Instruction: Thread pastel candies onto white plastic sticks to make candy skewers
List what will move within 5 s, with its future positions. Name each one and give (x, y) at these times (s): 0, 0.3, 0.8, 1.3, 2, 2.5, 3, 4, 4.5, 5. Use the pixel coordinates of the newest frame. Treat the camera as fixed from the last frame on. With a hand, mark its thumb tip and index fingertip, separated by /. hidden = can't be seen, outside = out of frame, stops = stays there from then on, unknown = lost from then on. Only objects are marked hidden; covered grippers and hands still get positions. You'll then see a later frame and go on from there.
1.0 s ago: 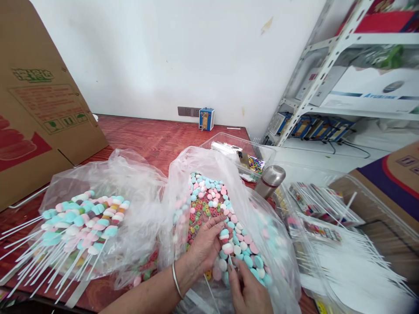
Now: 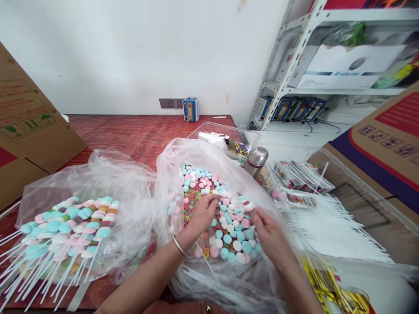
candy skewer with pink, white and blue candies: (246, 203) (255, 200) (238, 197) (236, 204) (233, 215) (231, 222) (229, 218) (219, 216) (204, 225) (94, 211)
white round candy: hidden hidden (223, 198) (224, 200) (217, 196) (222, 200) (227, 202) (215, 201) (195, 210) hidden
left hand: (218, 200)/(222, 199) (220, 197)/(226, 195) (221, 198)/(225, 197) (225, 202)/(225, 200) (224, 199)/(218, 195) (224, 207)/(222, 199) (228, 207)/(226, 199) (219, 197)/(221, 202) (196, 209)/(201, 213) (100, 201)/(93, 204)
right hand: (255, 207)/(249, 209) (260, 206)/(252, 208) (240, 202)/(236, 206) unknown

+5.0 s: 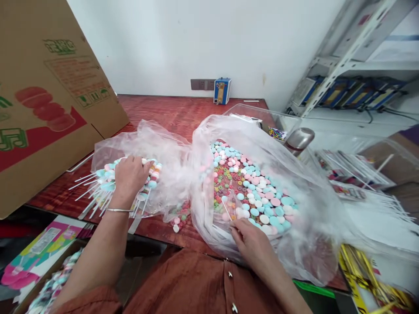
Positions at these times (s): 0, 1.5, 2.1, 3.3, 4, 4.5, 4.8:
white stick threaded with blue candies: (228, 212) (264, 214) (270, 211) (258, 208) (258, 208) (257, 202) (255, 199)
blue and white round candy: hidden (248, 194) (260, 202) (255, 196) (258, 207) (257, 201) (255, 199)
left hand: (150, 159)/(144, 161) (248, 195)/(252, 192) (260, 202)/(258, 200) (260, 200)/(257, 193) (235, 179)/(242, 181) (239, 180)/(241, 182) (238, 183)/(242, 185)
right hand: (234, 225)/(233, 232) (261, 216)/(258, 220) (260, 207)/(259, 205) (260, 216)/(249, 224) (263, 217)/(257, 221) (262, 212)/(258, 217) (263, 211)/(257, 210)

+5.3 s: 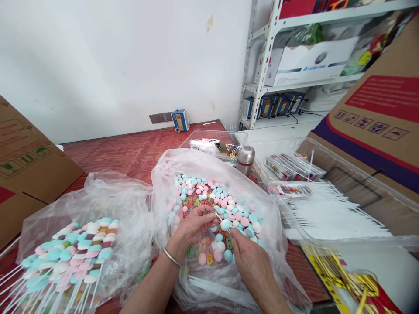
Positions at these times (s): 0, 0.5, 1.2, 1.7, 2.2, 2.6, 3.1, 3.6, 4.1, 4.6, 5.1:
white stick threaded with blue candies: (225, 224) (225, 226) (225, 230) (228, 232) (228, 234) (224, 234) (231, 243) (246, 235) (218, 226) (226, 222) (227, 220)
blue and white round candy: (226, 224) (226, 227) (225, 230) (228, 232) (229, 234) (224, 235) (232, 245) (246, 236) (218, 227) (226, 222) (227, 220)
yellow gummy ring: (215, 214) (213, 213) (217, 218) (219, 222) (224, 227) (221, 229) (233, 230) (243, 232) hidden hidden hidden
blue round candy: hidden hidden hidden hidden hidden hidden hidden hidden (210, 227) (218, 235) (219, 237)
left hand: (216, 214)/(214, 212) (212, 213)/(214, 209) (216, 219)/(215, 215) (218, 222)/(220, 215) (221, 226)/(221, 221) (220, 220)/(223, 220) (232, 239)/(231, 242) (213, 223)/(217, 223) (207, 229)/(213, 225) (217, 236)/(216, 230) (219, 240)/(218, 233)
right hand: (234, 236)/(228, 237) (235, 239)/(229, 238) (228, 240)/(223, 249) (233, 242)/(227, 250) (238, 248)/(231, 241) (234, 251)/(224, 247) (235, 251)/(230, 259) (247, 244)/(248, 258) (221, 237)/(221, 241) (223, 228)/(226, 237) (222, 229)/(223, 233)

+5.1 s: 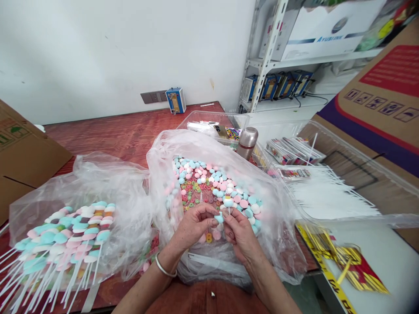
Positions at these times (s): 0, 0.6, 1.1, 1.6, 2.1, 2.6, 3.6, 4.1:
white stick threaded with blue candies: (228, 202) (231, 201) (230, 207) (225, 226) (222, 221) (230, 212) (226, 216) (216, 209)
blue and white round candy: (228, 202) (231, 202) (230, 207) (226, 229) (223, 224) (230, 213) (228, 218) (218, 212)
yellow gummy ring: hidden (231, 197) (227, 209) (223, 223) (220, 219) hidden hidden hidden
blue round candy: (219, 218) (219, 213) (215, 206) (214, 203) (215, 206) (225, 204) (222, 208) (212, 203)
left hand: (220, 221)/(218, 215) (224, 217)/(218, 212) (221, 210)/(213, 203) (219, 208)/(215, 201) (219, 212)/(217, 202) (204, 206)/(209, 192) (191, 187)/(193, 191) (205, 193)/(204, 192)
right hand: (222, 211)/(223, 215) (224, 212)/(225, 212) (228, 218)/(228, 227) (228, 236)/(233, 252) (222, 232)/(223, 245) (231, 220)/(234, 235) (230, 227)/(237, 239) (222, 219)/(229, 232)

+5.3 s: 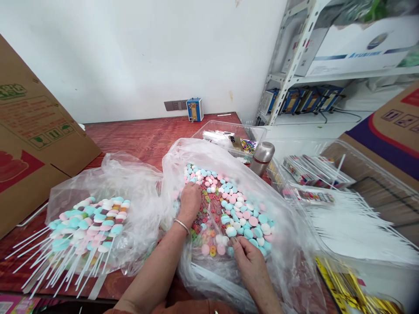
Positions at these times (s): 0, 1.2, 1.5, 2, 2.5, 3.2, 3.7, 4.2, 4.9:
white stick threaded with blue candies: (229, 227) (231, 229) (235, 229) (229, 229) (235, 227) (247, 199) (248, 201) (248, 206) (239, 232)
blue and white round candy: (231, 231) (233, 234) (236, 232) (231, 235) (237, 232) (250, 201) (248, 208) (250, 213) (241, 241)
blue round candy: (226, 220) (228, 221) (231, 221) (226, 221) (232, 220) (241, 197) (247, 196) (248, 200) (237, 225)
white and blue round candy: hidden hidden hidden hidden hidden (233, 203) (236, 212) (232, 209) (230, 204)
left hand: (200, 190)/(204, 192) (228, 210)/(228, 213) (228, 213)/(231, 214) (226, 205)/(231, 213) (231, 205)/(237, 205) (236, 204)/(236, 201) (239, 216)/(237, 206) (237, 213)/(233, 203) (232, 210)/(230, 200)
right hand: (232, 239)/(234, 253) (237, 244)/(236, 254) (238, 240)/(236, 253) (236, 249)/(230, 257) (243, 239)/(237, 248) (248, 207)/(248, 212) (241, 212)/(242, 221) (245, 222)/(242, 227) (243, 247)/(238, 257)

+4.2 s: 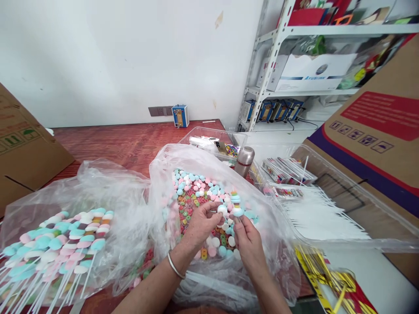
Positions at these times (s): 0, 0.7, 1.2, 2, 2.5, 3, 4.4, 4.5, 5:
white stick threaded with blue candies: (236, 206) (229, 230) (230, 227) (223, 228) (217, 225) (183, 222) hidden hidden hidden
bare white plastic stick: hidden hidden hidden hidden hidden hidden (250, 255) (253, 255) (242, 266)
blue and white round candy: (238, 212) (231, 239) (233, 234) (225, 238) (219, 235) hidden hidden hidden hidden
blue round candy: (236, 200) (227, 224) (228, 222) (223, 225) (216, 222) hidden hidden hidden hidden
white and blue round candy: (222, 209) (220, 206) (223, 209) (220, 213) (213, 209) (177, 208) hidden hidden hidden
right hand: (234, 221)/(232, 226) (234, 244)/(229, 254) (232, 238)/(230, 250) (228, 247)/(222, 246) (225, 262)/(219, 250) (196, 262)/(188, 248) (243, 257)/(241, 254) (250, 254)/(248, 256) (232, 260)/(228, 269)

